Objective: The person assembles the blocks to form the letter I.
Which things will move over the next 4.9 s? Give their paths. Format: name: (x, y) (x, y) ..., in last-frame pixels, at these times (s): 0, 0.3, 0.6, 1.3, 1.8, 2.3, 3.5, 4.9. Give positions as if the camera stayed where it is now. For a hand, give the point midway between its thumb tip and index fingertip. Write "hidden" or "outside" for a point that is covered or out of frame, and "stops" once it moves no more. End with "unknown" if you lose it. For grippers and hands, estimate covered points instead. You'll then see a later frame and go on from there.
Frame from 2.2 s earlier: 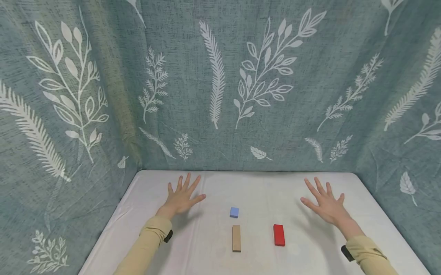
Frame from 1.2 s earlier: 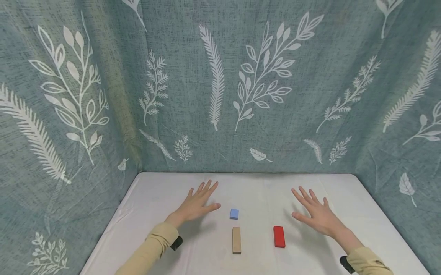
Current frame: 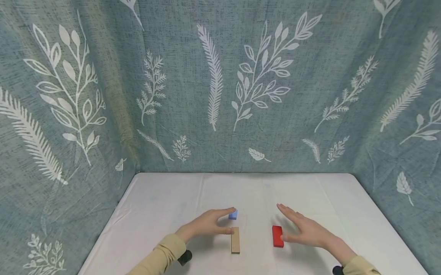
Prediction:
left hand: (226, 216) (228, 225) (228, 230) (227, 236) stops
right hand: (269, 217) (268, 223) (268, 228) (268, 232) (268, 232) (267, 231) (267, 231) (262, 230)

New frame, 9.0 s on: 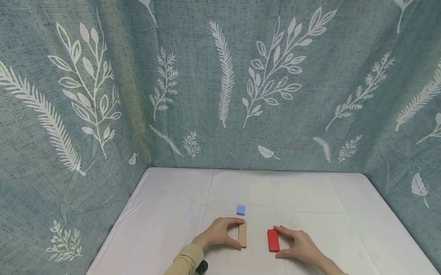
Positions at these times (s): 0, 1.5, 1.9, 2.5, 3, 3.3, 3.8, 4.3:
long plain wooden block: (243, 235) (243, 235) (243, 235) (243, 235) (243, 235) (243, 234) (242, 233) (239, 223)

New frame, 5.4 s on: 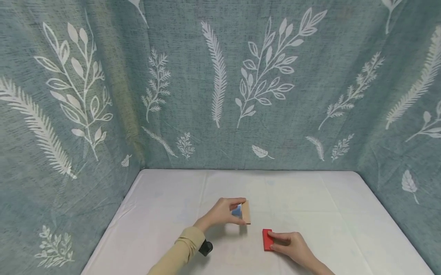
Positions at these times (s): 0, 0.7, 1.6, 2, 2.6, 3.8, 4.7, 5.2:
long plain wooden block: (246, 212) (254, 213) (260, 211) (262, 211) (265, 210) (265, 217) stops
left hand: (237, 209) (245, 210) (251, 208) (253, 208) (256, 208) (256, 214) stops

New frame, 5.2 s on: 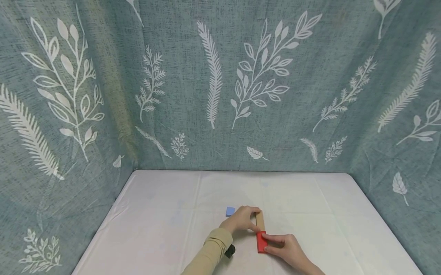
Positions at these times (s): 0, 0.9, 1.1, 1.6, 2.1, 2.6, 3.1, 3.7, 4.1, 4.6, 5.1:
left hand: (251, 219) (251, 219) (251, 219) (251, 219) (251, 219) (251, 219) (251, 218) (251, 217) (248, 212) (235, 204) (222, 198)
right hand: (253, 238) (253, 238) (253, 238) (253, 237) (252, 230) stops

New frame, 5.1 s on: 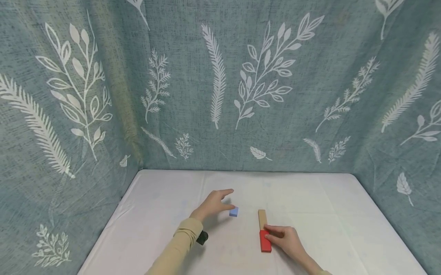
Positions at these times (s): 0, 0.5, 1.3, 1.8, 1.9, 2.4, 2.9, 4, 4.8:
small blue square block: (234, 212) (234, 212) (234, 212) (234, 212) (234, 211) (236, 202) (235, 193) (252, 186) (260, 187)
left hand: (226, 197) (224, 205) (224, 209) (224, 208) (224, 207) (225, 199) (225, 191) (241, 184) (249, 185)

